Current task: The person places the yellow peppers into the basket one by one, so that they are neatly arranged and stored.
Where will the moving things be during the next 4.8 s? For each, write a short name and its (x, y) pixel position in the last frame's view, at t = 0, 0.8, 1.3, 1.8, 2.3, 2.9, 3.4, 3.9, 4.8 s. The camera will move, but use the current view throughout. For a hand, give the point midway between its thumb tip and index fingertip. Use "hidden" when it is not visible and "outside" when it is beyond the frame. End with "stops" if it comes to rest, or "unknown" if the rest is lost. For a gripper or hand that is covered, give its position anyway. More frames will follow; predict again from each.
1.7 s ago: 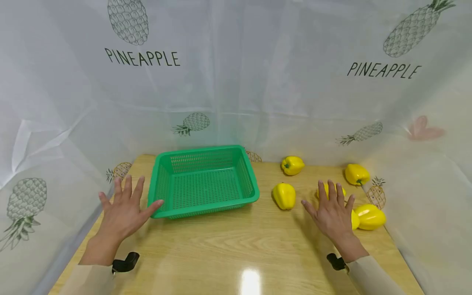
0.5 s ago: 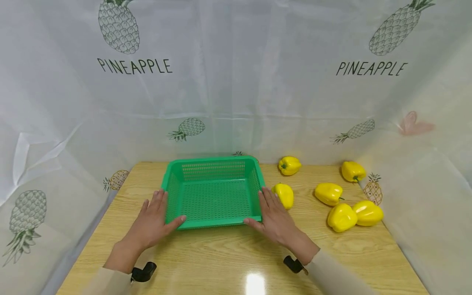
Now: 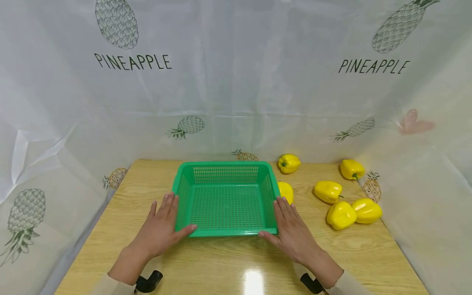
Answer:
yellow bell pepper: (285, 193) (285, 193) (285, 193) (285, 193) (286, 192) (292, 190) (295, 185) (296, 183) (288, 168)
right hand: (269, 219) (271, 220) (297, 196) (286, 195) (287, 195) (295, 194) (298, 189) (300, 187) (293, 170)

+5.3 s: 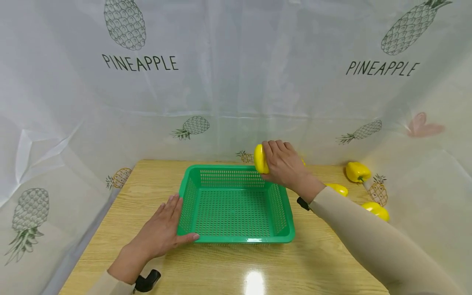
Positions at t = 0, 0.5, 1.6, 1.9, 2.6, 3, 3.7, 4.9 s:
yellow bell pepper: (263, 159) (233, 166) (211, 190) (210, 191) stops
right hand: (265, 161) (235, 167) (210, 192) (209, 195) (208, 197) (208, 198) (208, 197) (260, 176)

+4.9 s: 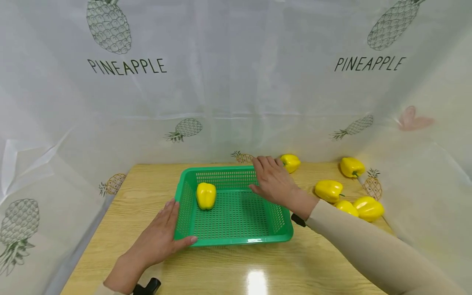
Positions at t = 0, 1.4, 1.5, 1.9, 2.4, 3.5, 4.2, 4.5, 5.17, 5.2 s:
yellow bell pepper: (345, 210) (342, 214) (341, 214) (323, 212) (304, 202) (302, 195) (299, 187) (295, 181) (267, 168) (264, 168)
right hand: (254, 176) (349, 219) (348, 221) (329, 216) (309, 204) (308, 196) (305, 190) (301, 185) (271, 170) (268, 170)

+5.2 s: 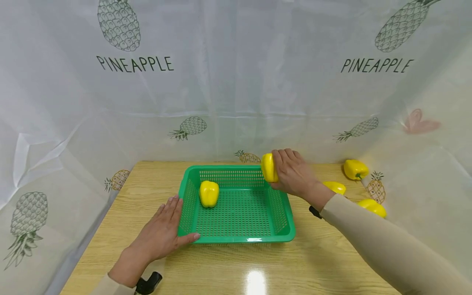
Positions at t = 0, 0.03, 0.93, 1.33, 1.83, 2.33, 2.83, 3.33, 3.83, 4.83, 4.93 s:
yellow bell pepper: (271, 167) (268, 167) (230, 188) (229, 192) stops
right hand: (274, 170) (272, 170) (232, 193) (231, 198) (232, 198) (230, 199) (230, 199) (228, 195) (237, 179) (318, 175) (324, 180)

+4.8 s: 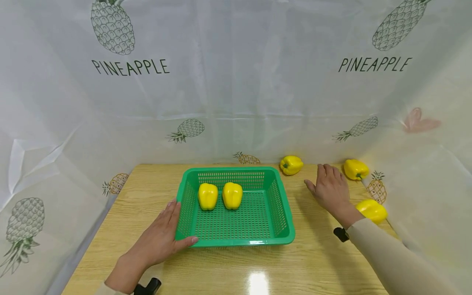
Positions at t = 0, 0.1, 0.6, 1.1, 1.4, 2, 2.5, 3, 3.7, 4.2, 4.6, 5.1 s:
yellow bell pepper: hidden hidden (326, 191) (321, 192) (318, 196) (318, 202) (319, 200) (320, 200) (318, 193) (310, 185) (293, 172) (265, 177)
right hand: (318, 176) (324, 181) (334, 192) (326, 191) (320, 195) (318, 203) (323, 200) (325, 202) (324, 195) (316, 187) (298, 176) (268, 180)

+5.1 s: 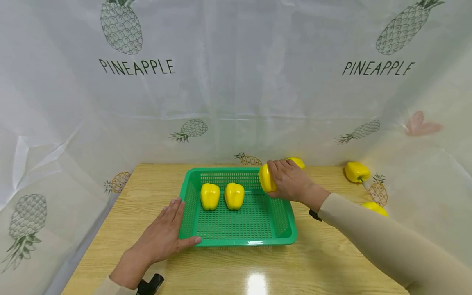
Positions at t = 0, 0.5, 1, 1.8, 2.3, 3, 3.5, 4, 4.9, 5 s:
yellow bell pepper: (268, 178) (260, 187) (257, 192) stops
right hand: (271, 181) (263, 192) (259, 194) (255, 197) (256, 200) (255, 199) (258, 189) (291, 178) (360, 206) (364, 209)

